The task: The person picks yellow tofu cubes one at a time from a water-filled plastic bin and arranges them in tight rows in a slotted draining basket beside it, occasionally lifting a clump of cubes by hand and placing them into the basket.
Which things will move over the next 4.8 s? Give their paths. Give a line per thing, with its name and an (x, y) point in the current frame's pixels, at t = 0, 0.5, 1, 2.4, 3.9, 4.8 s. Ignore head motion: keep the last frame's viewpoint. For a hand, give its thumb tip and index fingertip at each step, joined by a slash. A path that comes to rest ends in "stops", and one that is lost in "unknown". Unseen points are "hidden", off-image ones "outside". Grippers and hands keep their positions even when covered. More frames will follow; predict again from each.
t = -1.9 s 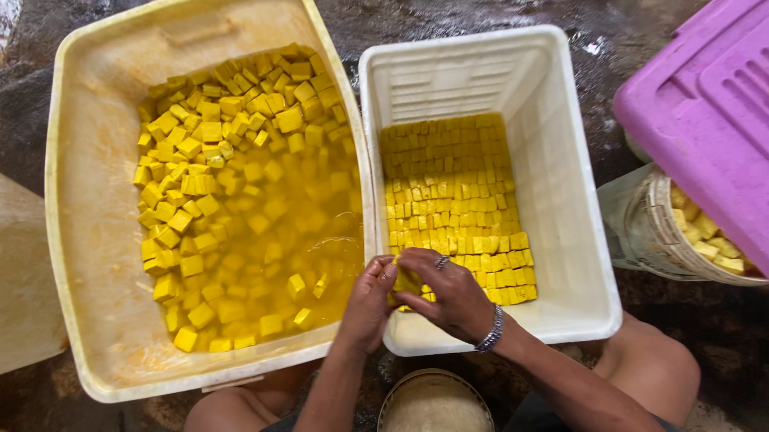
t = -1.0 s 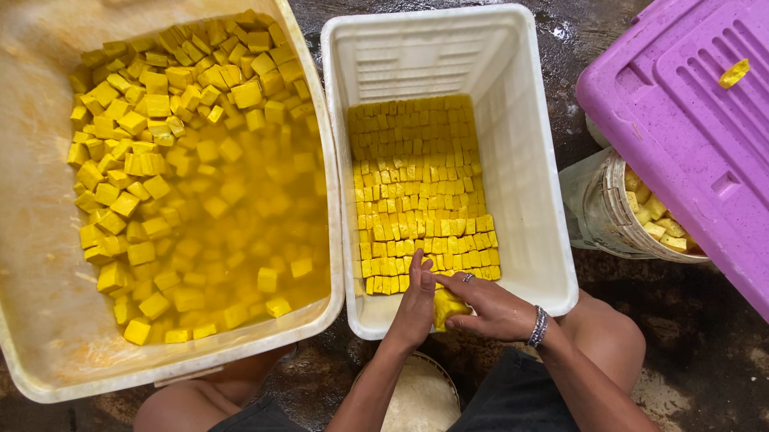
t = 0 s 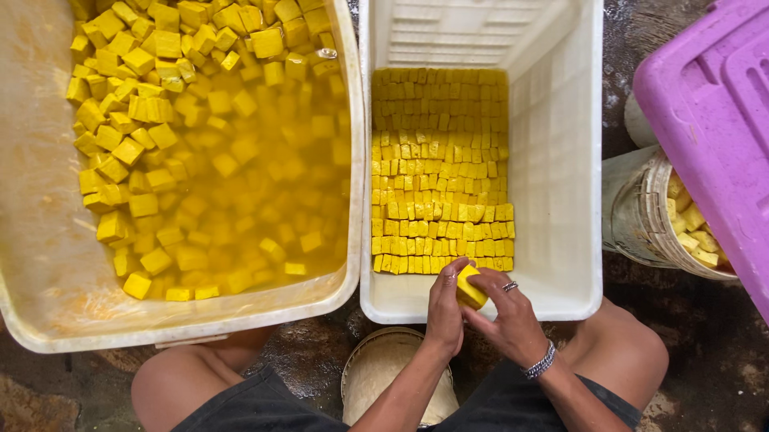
bunch of yellow tofu cubes: (472, 287) (398, 202) (381, 210) hidden hidden hidden
bunch of yellow tofu cubes: hidden hidden hidden hidden (269, 146) (221, 136)
left hand: (446, 267)/(465, 259) (365, 259)/(339, 239) (365, 264)/(342, 247) (347, 243)/(340, 229) (304, 220)/(304, 199) (300, 209)/(301, 195)
right hand: (468, 307)/(474, 277) (394, 212)/(395, 194) (378, 223)/(371, 211) (326, 127)/(324, 123) (282, 159)/(284, 139) (238, 152)/(238, 122)

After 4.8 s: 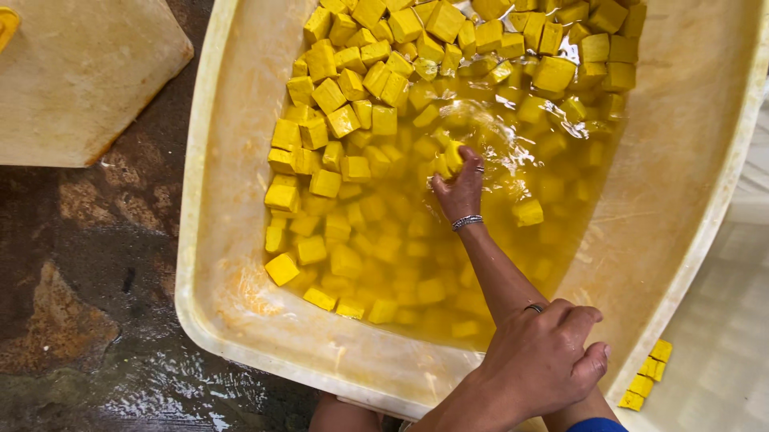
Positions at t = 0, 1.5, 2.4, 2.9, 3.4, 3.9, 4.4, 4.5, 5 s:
bunch of yellow tofu cubes: (449, 160) (760, 352) (630, 331) (636, 335) (662, 340) stops
left hand: (601, 350)/(589, 320) (604, 365)/(590, 323) (591, 347)/(569, 315) (586, 343)/(563, 312) (593, 343)/(572, 314) (566, 382)/(552, 349) (570, 325)/(563, 317) (574, 323)/(567, 315) (549, 297)/(542, 291)
right hand: (435, 171)/(459, 145) (710, 364)/(761, 311) (621, 346)/(610, 326) (611, 335)/(609, 323) (719, 298)/(706, 304) (601, 271)/(596, 259) (431, 222)/(443, 198) (433, 218)/(436, 198) (330, 238)/(325, 217)

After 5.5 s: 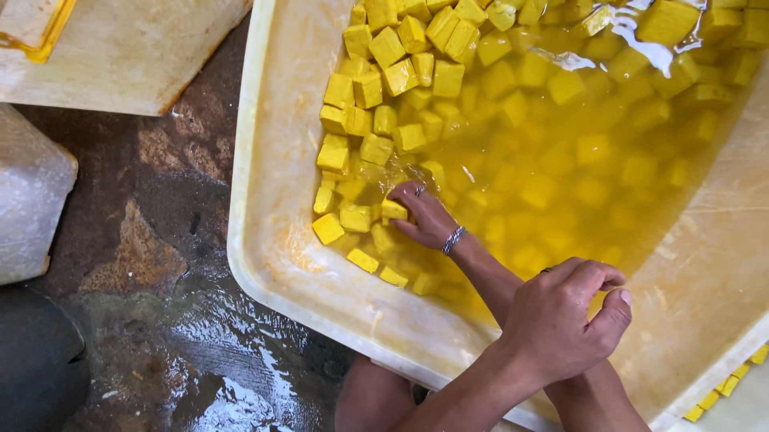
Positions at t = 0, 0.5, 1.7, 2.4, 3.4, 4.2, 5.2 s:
bunch of yellow tofu cubes: (394, 210) (388, 238) (368, 201) (556, 186) (658, 311) (659, 316) hidden
left hand: (625, 295)/(613, 286) (620, 291)/(609, 282) (629, 291)/(621, 278) (525, 314)/(528, 296) (628, 382)/(615, 339) (627, 377)/(613, 334) (673, 421)/(651, 411)
right hand: (392, 222)/(391, 199) (396, 257)/(381, 237) (369, 237)/(361, 195) (537, 236)/(589, 149) (663, 318)/(641, 294) (642, 307)/(647, 291) (516, 235)/(507, 222)

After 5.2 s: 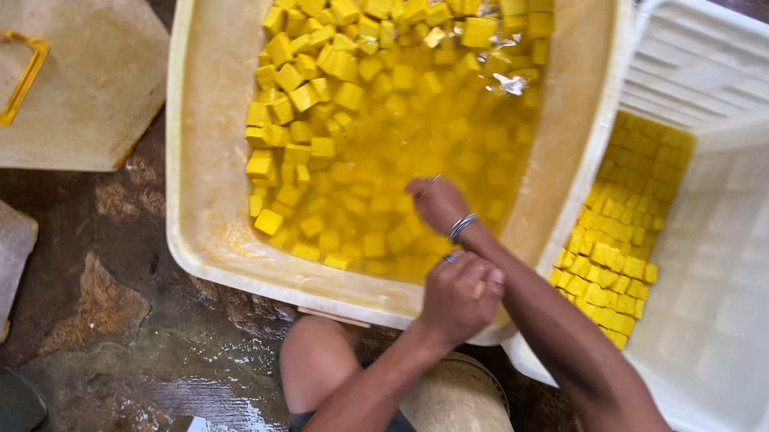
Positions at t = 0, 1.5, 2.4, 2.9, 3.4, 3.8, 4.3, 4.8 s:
bunch of yellow tofu cubes: hidden (344, 228) (310, 230) (310, 233) (299, 215) (301, 202) (289, 201) (297, 184)
left hand: (506, 274)/(499, 276) (525, 245)/(514, 250) (514, 238)/(510, 242) (512, 232)/(507, 236) (503, 231)/(502, 232) (504, 236)/(504, 235) (502, 236)/(504, 238) (493, 221)/(487, 223)
right hand: (415, 197)/(407, 189) (348, 238)/(341, 218) (313, 249)/(310, 215) (306, 247)/(311, 209) (301, 235)/(292, 210) (297, 227)/(298, 197) (286, 230)/(283, 189) (287, 198)/(310, 155)

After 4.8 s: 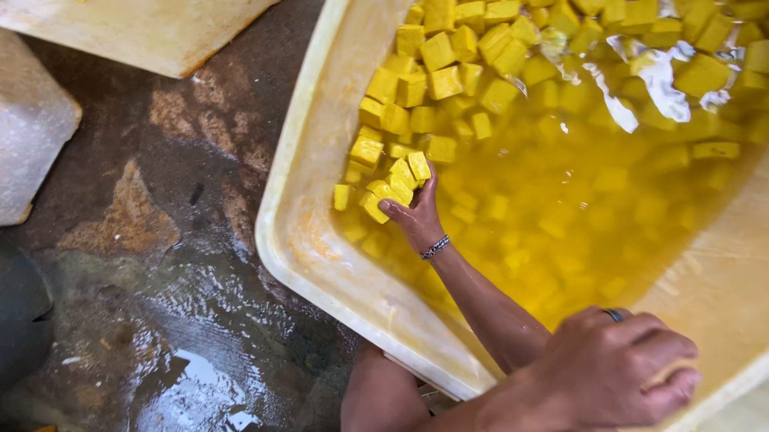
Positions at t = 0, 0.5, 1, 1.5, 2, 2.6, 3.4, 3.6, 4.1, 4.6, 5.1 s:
bunch of yellow tofu cubes: (395, 186) outside (657, 312) (598, 304) (589, 300) (596, 304) hidden hidden hidden hidden hidden
left hand: (687, 377)/(669, 368) (616, 377)/(610, 357) (621, 411)/(607, 369) (615, 409)/(602, 369) (619, 408)/(607, 368) (611, 411)/(599, 370) (625, 400)/(616, 360) (636, 401)/(627, 361) (455, 234)/(451, 228) (439, 191)/(444, 192) (435, 187)/(441, 187)
right hand: (382, 201)/(418, 155) outside (638, 332)/(669, 301) (595, 326)/(583, 292) (579, 315)/(577, 286) (587, 291)/(599, 284) (607, 296)/(607, 285) outside (509, 257)/(501, 240) (503, 269)/(502, 253) (487, 228)/(475, 208)

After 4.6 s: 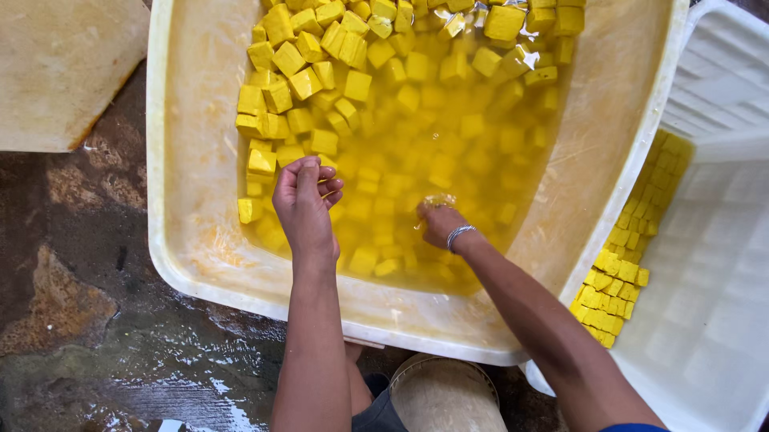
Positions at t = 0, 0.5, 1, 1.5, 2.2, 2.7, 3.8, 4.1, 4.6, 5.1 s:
bunch of yellow tofu cubes: hidden hidden (369, 193) (361, 204) (351, 218) (321, 173) (574, 357) (603, 398) (605, 416) (608, 367)
left hand: (310, 162)/(317, 162) (307, 160)/(314, 159) (301, 164)/(308, 162) (279, 169)/(286, 167) (264, 174)/(271, 174) (265, 178)/(272, 177) (550, 308)/(563, 318) (590, 355)/(586, 362) (598, 372)/(589, 370) (597, 354)/(576, 333)
right hand: (426, 228)/(422, 215) (400, 197)/(384, 182) (375, 208)/(372, 187) (360, 224)/(349, 213) (357, 227)/(351, 205) (322, 196)/(318, 162) (611, 387)/(602, 347) (630, 426)/(634, 390) outside/(634, 422) (600, 385)/(617, 345)

